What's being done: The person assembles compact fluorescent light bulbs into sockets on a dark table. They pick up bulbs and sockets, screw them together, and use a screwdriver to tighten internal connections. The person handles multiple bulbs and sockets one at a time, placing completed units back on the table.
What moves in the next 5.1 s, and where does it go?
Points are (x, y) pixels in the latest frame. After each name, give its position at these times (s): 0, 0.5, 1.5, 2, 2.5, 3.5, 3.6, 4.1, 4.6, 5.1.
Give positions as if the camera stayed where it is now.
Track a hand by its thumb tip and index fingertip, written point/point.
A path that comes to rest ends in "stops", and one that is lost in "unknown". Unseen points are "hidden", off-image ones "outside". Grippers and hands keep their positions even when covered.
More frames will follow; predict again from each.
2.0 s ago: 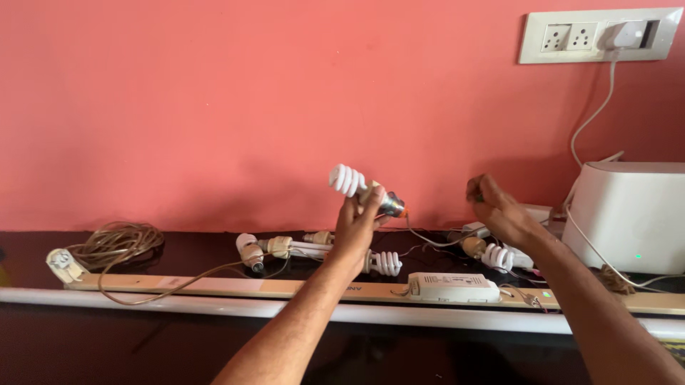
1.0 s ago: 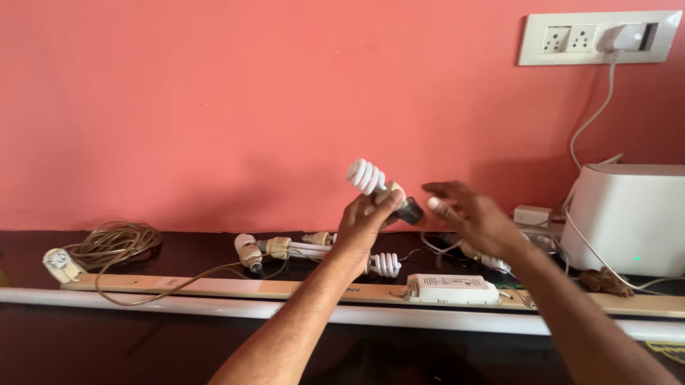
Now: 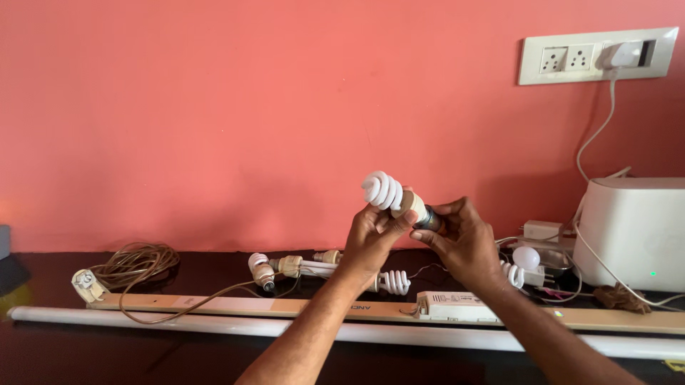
white spiral CFL bulb: (392, 197) (381, 189) (376, 186) (380, 187) (386, 191) (383, 194) (381, 193) (366, 193) stops
metal and orange bulb socket: (431, 220) (428, 216) (435, 222) (435, 223) (436, 219) (427, 217) (425, 215) (419, 215) stops
left hand: (409, 217)/(408, 196) (399, 205)/(402, 189) (392, 199)/(398, 184) (395, 204)/(399, 184) (403, 211)/(406, 189) (406, 210)/(399, 203) (404, 209)/(397, 200) (391, 197)/(391, 198) (395, 196)/(394, 203) (395, 202)/(395, 199)
right hand: (417, 231)/(436, 212) (425, 229)/(429, 204) (434, 232)/(434, 209) (434, 232)/(433, 208) (430, 234)/(431, 205) (436, 229)/(431, 204) (435, 227)/(431, 202) (423, 233)/(421, 201) (421, 230)/(424, 207) (423, 226)/(421, 208)

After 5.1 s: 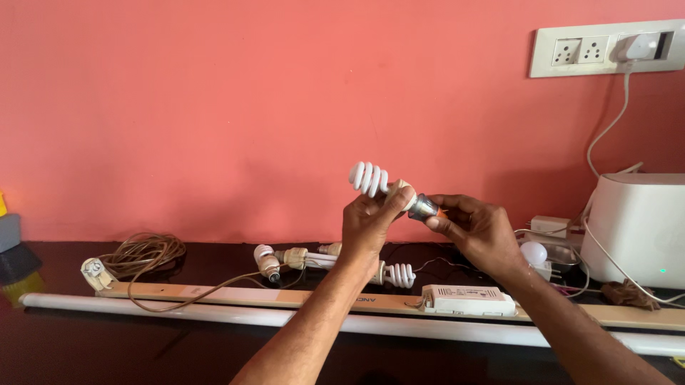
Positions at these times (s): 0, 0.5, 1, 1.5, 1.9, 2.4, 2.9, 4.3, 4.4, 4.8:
white spiral CFL bulb: (378, 184) (406, 187) (425, 213) (412, 206) (423, 184) (384, 177) (324, 214) (334, 238) stops
metal and orange bulb socket: (426, 209) (423, 226) (431, 227) (439, 228) (446, 218) (424, 198) (366, 216) (367, 241) stops
left hand: (403, 197)/(403, 194) (431, 218)/(419, 198) (447, 243)/(435, 208) (422, 219)/(407, 182) (338, 176)/(336, 158) (307, 249)/(310, 241) (320, 250)/(319, 248) (325, 254)/(325, 256) (332, 247)/(336, 247) (327, 255)/(337, 238)
right hand: (431, 221)/(429, 203) (417, 246)/(419, 222) (433, 235)/(438, 210) (427, 240)/(434, 217) (436, 227)/(449, 220) (417, 208)/(427, 197) (366, 228)/(371, 217) (383, 242)/(382, 229) (384, 238)/(385, 225) (382, 234)/(384, 222)

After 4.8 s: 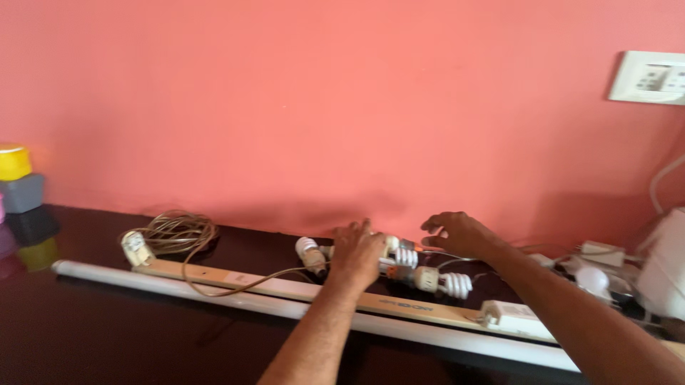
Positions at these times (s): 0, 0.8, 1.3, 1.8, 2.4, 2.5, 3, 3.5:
round white bulb in plug-in holder: (593, 286) (593, 286) (593, 286) (593, 286) (593, 282) (593, 278) (599, 256) (597, 263)
left hand: (369, 258)/(381, 241) (441, 307)/(434, 299) (429, 292)/(433, 277) (420, 286)/(426, 267) (425, 281)/(432, 259) (436, 274)/(442, 252) (511, 271)/(515, 241) (513, 284)/(510, 244)
right hand: (426, 243)/(426, 230) outside/(509, 364) (580, 264)/(582, 249) (579, 281)/(570, 256) (576, 277)/(576, 253) (579, 272)/(583, 248) (588, 249)/(587, 229) (587, 256)/(585, 237)

